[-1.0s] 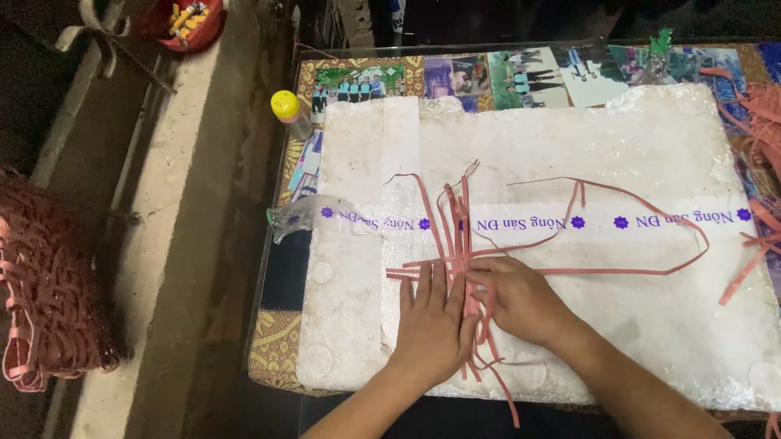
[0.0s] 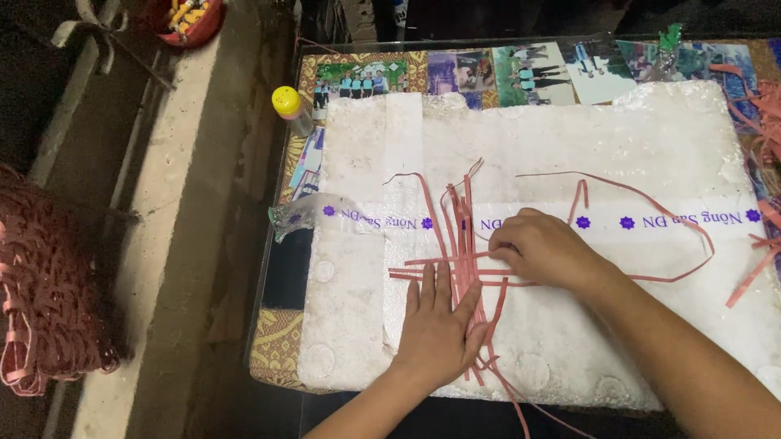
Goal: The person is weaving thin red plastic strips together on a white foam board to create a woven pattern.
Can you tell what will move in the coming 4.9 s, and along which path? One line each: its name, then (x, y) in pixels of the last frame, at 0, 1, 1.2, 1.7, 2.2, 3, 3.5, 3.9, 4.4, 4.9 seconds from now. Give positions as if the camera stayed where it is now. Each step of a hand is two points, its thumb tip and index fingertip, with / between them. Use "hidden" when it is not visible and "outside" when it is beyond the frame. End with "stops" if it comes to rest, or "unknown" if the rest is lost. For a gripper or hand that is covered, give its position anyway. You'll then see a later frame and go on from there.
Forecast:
left hand: (486, 323)/(477, 281) (485, 323)/(477, 282) (486, 322)/(478, 282) (485, 321)/(478, 280) (487, 324)/(480, 281) (442, 293)/(455, 283) (449, 284)/(455, 285) (449, 281)/(454, 285) (446, 285)/(447, 279) (448, 285)/(450, 277)
right hand: (500, 249)/(496, 256) (495, 250)/(490, 253) (483, 249)/(481, 260) (494, 256)/(494, 271) (490, 276)/(476, 262) (484, 282)/(476, 269) stops

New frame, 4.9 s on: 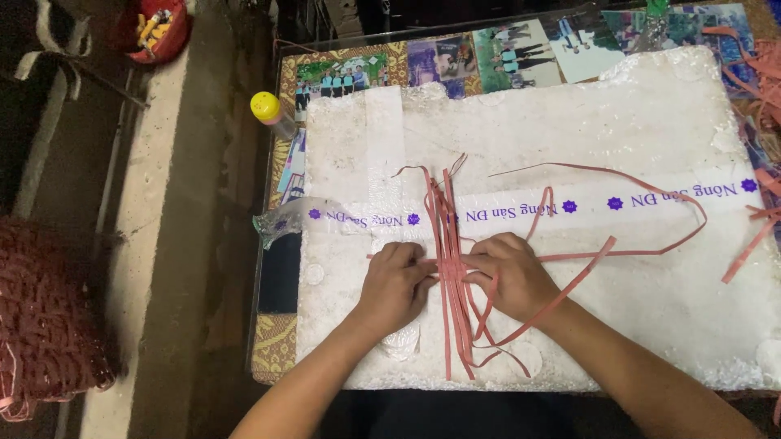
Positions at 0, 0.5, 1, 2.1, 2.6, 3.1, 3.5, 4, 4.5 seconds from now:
left hand: (433, 279)/(435, 271) (435, 280)/(433, 264) (437, 280)/(436, 264) (441, 282)/(448, 277) (438, 279)/(444, 277) (432, 280)/(442, 274) (459, 306)/(458, 282) (467, 308)/(460, 279) (465, 301)/(461, 279)
right hand: (465, 276)/(462, 263) (466, 277)/(463, 264) (465, 275)/(462, 264) (473, 272)/(471, 270) (472, 273)/(481, 277) (477, 268)/(478, 278) (476, 269)/(480, 274) (483, 290)/(471, 280) (467, 296)/(464, 269)

